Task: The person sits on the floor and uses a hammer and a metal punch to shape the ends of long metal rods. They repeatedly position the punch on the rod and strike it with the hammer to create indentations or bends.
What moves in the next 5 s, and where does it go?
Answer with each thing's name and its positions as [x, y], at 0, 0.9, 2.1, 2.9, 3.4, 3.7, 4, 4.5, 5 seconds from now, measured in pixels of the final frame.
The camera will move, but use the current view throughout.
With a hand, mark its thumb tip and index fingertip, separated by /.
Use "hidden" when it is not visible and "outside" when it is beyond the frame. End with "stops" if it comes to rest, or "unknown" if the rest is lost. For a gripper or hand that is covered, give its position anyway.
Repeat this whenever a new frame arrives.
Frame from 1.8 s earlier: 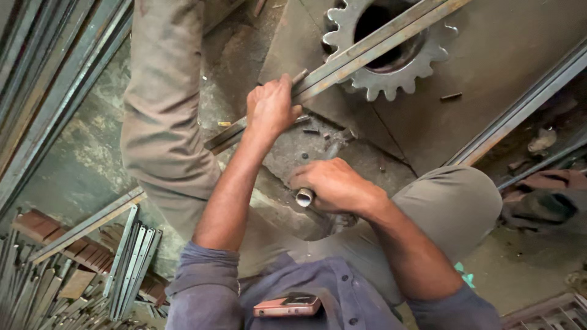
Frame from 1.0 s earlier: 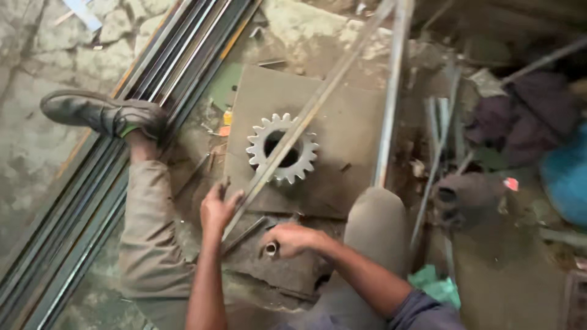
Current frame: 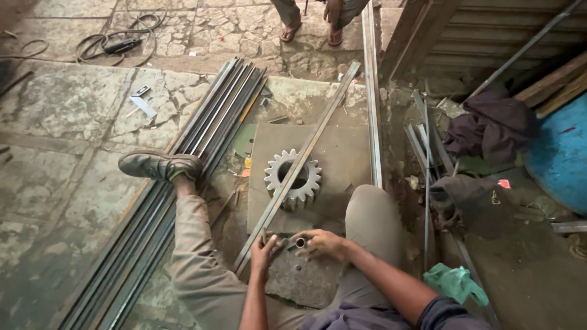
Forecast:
hammer with steel pipe handle: [303, 241] [325, 253] [313, 244] [314, 240] [313, 245] [313, 245] [314, 247] [325, 238] [342, 189]
thin metal punch: [263, 238] [274, 240] [279, 238] [283, 235] [281, 239] [281, 239] [282, 240] [269, 241] [264, 225]
left hand: [274, 237]/[274, 233] [285, 241]/[282, 236] [291, 240]/[288, 235] [294, 238]/[291, 234] [293, 241]/[290, 238] [293, 242]/[289, 238] [293, 243]/[289, 241] [275, 231]/[278, 243] [273, 222]/[263, 223]
right hand: [309, 243]/[295, 241] [312, 245]/[312, 241] [306, 247]/[303, 240] [307, 245]/[304, 240] [305, 247]/[302, 243] [305, 248]/[302, 243] [306, 249]/[302, 244] [317, 229]/[314, 226] [334, 185]/[337, 179]

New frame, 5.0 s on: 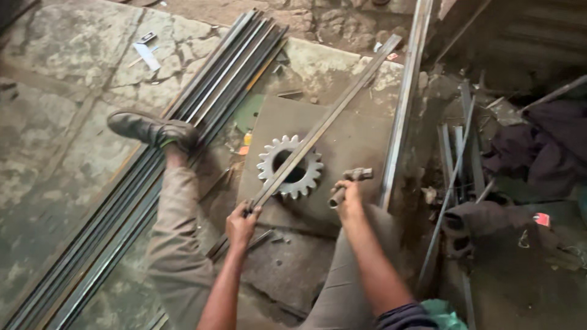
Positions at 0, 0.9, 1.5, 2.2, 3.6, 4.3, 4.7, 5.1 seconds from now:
hammer with steel pipe handle: [347, 187] [338, 187] [348, 187] [352, 190] [313, 214] [307, 213] stops
thin metal punch: [249, 208] [250, 210] [250, 213] [247, 215] [245, 172] [253, 173] stops
long rusty steel channel rod: [256, 204] [265, 202] [259, 206] [257, 205] [253, 191] stops
left hand: [259, 207]/[250, 205] [263, 215]/[250, 202] [256, 228]/[251, 211] [248, 222]/[249, 204] [247, 169]/[240, 168] [256, 169]/[251, 171] stops
right hand: [339, 180]/[345, 175] [334, 177]/[337, 173] [343, 182]/[343, 176] [349, 183]/[351, 177] [307, 200]/[313, 212] [298, 200]/[304, 211] stops

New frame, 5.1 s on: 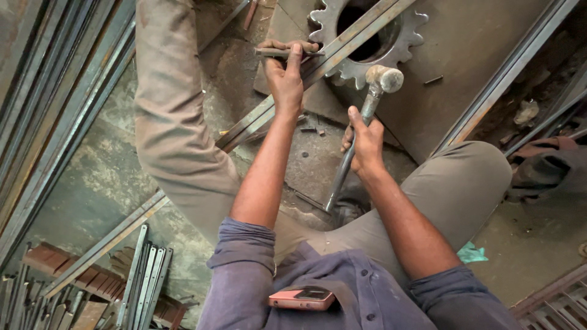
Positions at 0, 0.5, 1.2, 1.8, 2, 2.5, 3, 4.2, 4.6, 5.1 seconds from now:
hammer with steel pipe handle: [360, 129] [358, 130] outside [367, 144] [362, 139] [356, 137] [356, 137] [357, 139] [358, 140] [549, 240]
thin metal punch: [289, 53] [303, 54] [328, 63] [272, 69] [271, 74] [291, 66] [292, 67] [294, 68] [297, 66] [329, 74]
long rusty steel channel rod: [289, 90] [285, 97] [282, 117] [281, 108] [280, 105] [282, 101] [283, 101] [284, 102] [285, 103] [281, 115]
left hand: [296, 46]/[286, 47] [315, 47]/[314, 48] [332, 71]/[331, 56] [278, 62]/[275, 62] [274, 69]/[268, 67] [298, 57]/[289, 57] [301, 58]/[290, 59] [302, 61]/[292, 61] [306, 59]/[300, 58] [336, 71]/[343, 65]
right hand: [352, 108]/[355, 124] [351, 108]/[353, 117] outside [358, 120]/[361, 140] [345, 126]/[356, 137] [341, 123]/[348, 132] [341, 123]/[346, 132] [341, 124]/[346, 133] [346, 120]/[353, 125] [536, 249]/[515, 218]

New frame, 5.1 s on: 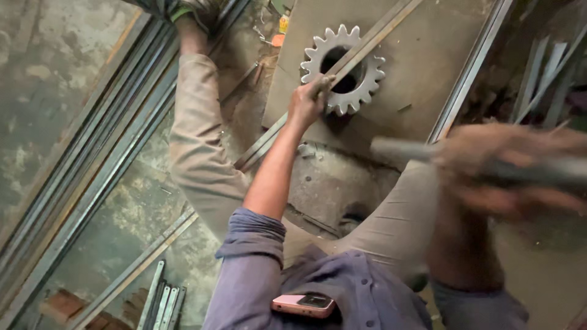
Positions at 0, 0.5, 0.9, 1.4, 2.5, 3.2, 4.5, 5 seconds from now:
hammer with steel pipe handle: [504, 165] [357, 149] [355, 159] [346, 160] [340, 158] [347, 158] [345, 157] [344, 154]
thin metal punch: [321, 86] [297, 85] [256, 110] [265, 140] [257, 147] [274, 133] [267, 126] [269, 131]
long rusty steel channel rod: [285, 123] [283, 124] [277, 131] [279, 129] [272, 135] [286, 120] [291, 108] [292, 106]
left hand: [327, 83]/[331, 78] [308, 86]/[308, 80] [269, 121]/[256, 118] [265, 151]/[260, 137] [261, 152]/[252, 147] [274, 143]/[267, 131] [267, 140]/[263, 119] [272, 147]/[263, 122]
right hand: [495, 173]/[477, 156] [338, 148]/[350, 151] [346, 139]/[351, 146] [337, 139]/[341, 145] [331, 139]/[335, 144] [338, 140]/[343, 145] [337, 135]/[340, 139] [333, 139]/[335, 143]

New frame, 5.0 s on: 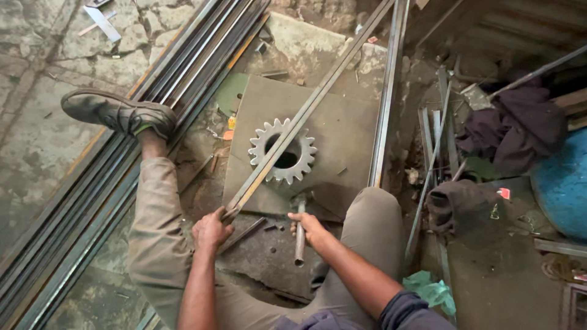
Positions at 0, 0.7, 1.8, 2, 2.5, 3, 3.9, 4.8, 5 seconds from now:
thin metal punch: [228, 215] [228, 216] [225, 217] [242, 215] [248, 217] [250, 217] [253, 219] [221, 181] [224, 171]
long rusty steel channel rod: [248, 190] [251, 187] [250, 182] [250, 182] [250, 182] [250, 182] [250, 182] [254, 172] [256, 169]
left hand: [232, 228]/[222, 207] [232, 228]/[224, 213] [227, 210]/[235, 209] [250, 212]/[252, 216] [257, 216]/[255, 222] [259, 217]/[256, 227] [262, 220]/[256, 225] [227, 178]/[222, 178] [229, 170]/[220, 168]

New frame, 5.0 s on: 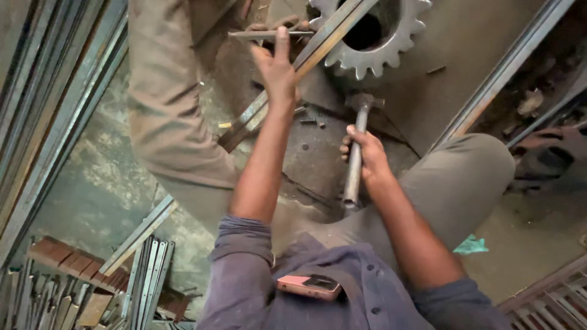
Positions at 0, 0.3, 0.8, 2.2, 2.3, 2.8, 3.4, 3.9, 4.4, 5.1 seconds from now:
hammer with steel pipe handle: [357, 148] [360, 148] [361, 149] [358, 153] [357, 154] [362, 151] outside [373, 139] [360, 110] [352, 111]
thin metal punch: [271, 34] [288, 27] [303, 27] [308, 26] [310, 28] [329, 23] [335, 47] [304, 33] [273, 116] [289, 127]
long rusty steel channel rod: [321, 44] [330, 38] [340, 30] [341, 25] [341, 23] [332, 41] [324, 70] [328, 52] [316, 69] [316, 69]
left hand: [280, 34]/[266, 25] [299, 24]/[283, 16] [319, 26]/[304, 18] [323, 25]/[309, 19] [325, 25]/[313, 17] [335, 33]/[337, 21] [335, 49]/[343, 34] [314, 36]/[309, 24] [279, 107]/[275, 101] [305, 120]/[301, 117]
right hand: [350, 130]/[351, 132] [354, 129]/[354, 130] [354, 131]/[355, 127] [348, 137]/[354, 132] [344, 139]/[351, 138] [352, 137]/[358, 134] [398, 173]/[406, 156] [363, 129]/[364, 138] [336, 107]/[344, 112] [339, 111]/[343, 115]

